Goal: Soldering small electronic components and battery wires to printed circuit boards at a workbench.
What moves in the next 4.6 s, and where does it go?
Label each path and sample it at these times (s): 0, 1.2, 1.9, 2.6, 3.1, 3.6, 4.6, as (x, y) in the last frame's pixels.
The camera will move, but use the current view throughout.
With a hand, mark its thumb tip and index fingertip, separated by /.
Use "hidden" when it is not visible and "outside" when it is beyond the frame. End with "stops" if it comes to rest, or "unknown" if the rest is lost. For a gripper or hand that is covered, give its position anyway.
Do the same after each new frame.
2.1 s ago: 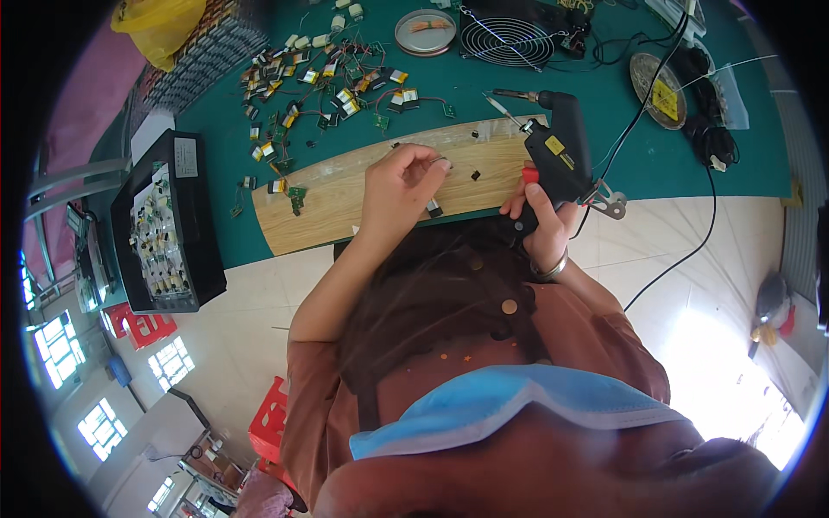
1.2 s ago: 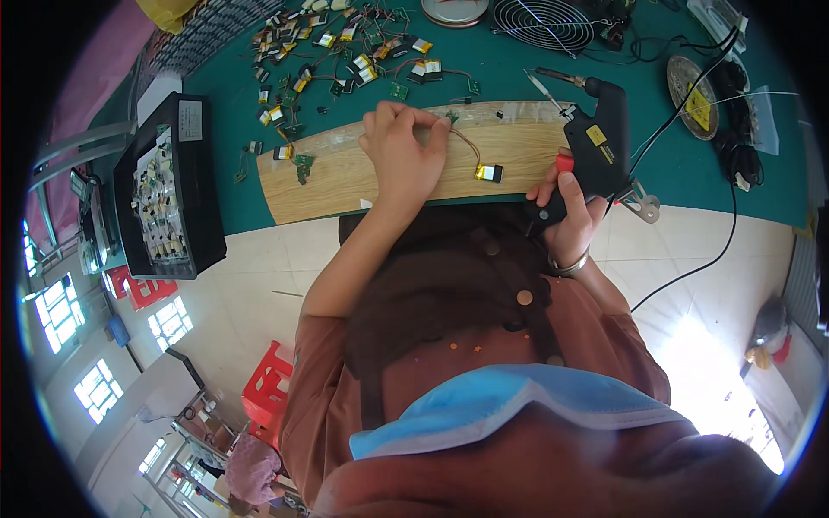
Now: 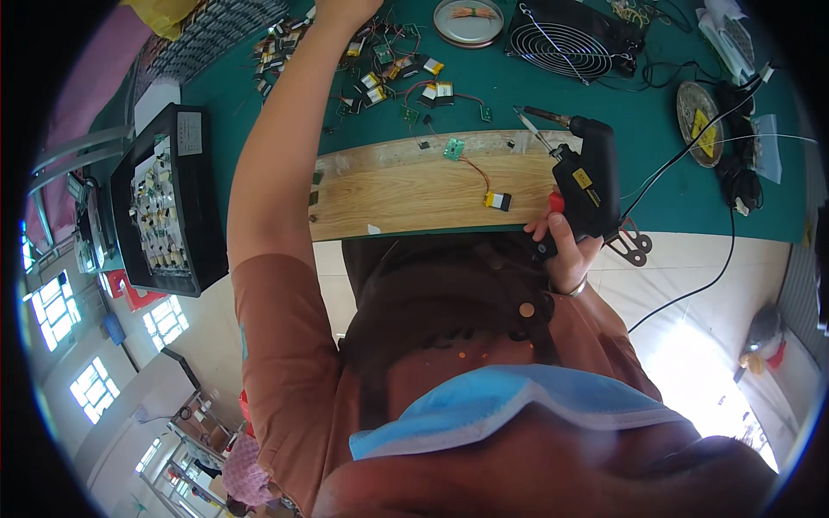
black soldering gun with red trigger: (587, 181) (569, 194) (548, 204) stops
left hand: outside (451, 181)/(446, 163) (446, 168)/(447, 159) (446, 171)/(444, 161) (443, 179)/(436, 172) (447, 172)/(446, 165) (448, 173)/(446, 165)
right hand: (554, 215)/(555, 190) (536, 236)/(535, 216) (523, 248)/(526, 234) (522, 248)/(525, 233) (522, 244)/(526, 231) (525, 247)/(531, 230) (527, 248)/(535, 230)

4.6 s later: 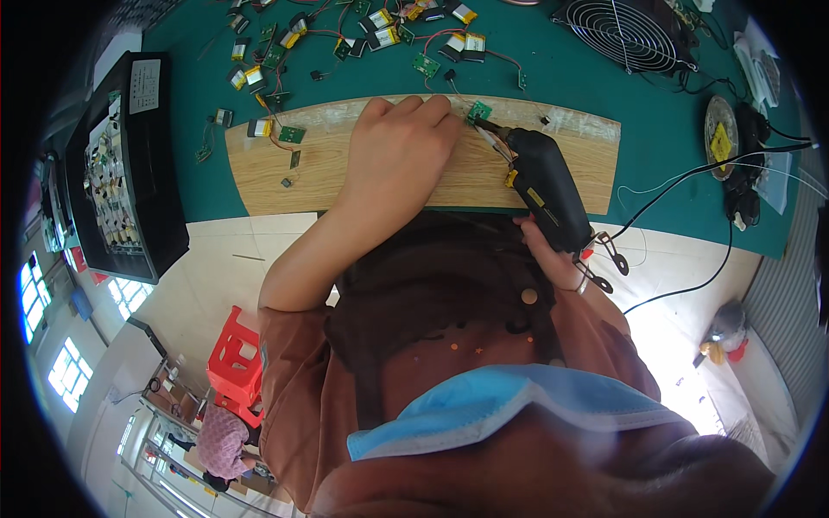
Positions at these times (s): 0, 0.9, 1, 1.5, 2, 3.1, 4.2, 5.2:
black soldering gun with red trigger: (548, 186) (550, 186) (550, 187) (551, 188) (552, 189) (554, 187) (569, 183) (563, 179)
left hand: (442, 140)/(442, 131) (450, 137)/(450, 129) (451, 139)/(448, 134) (451, 139)/(450, 130) (451, 138)/(450, 130) (454, 134)/(452, 126) (451, 135)/(455, 126) (450, 128)/(457, 120)

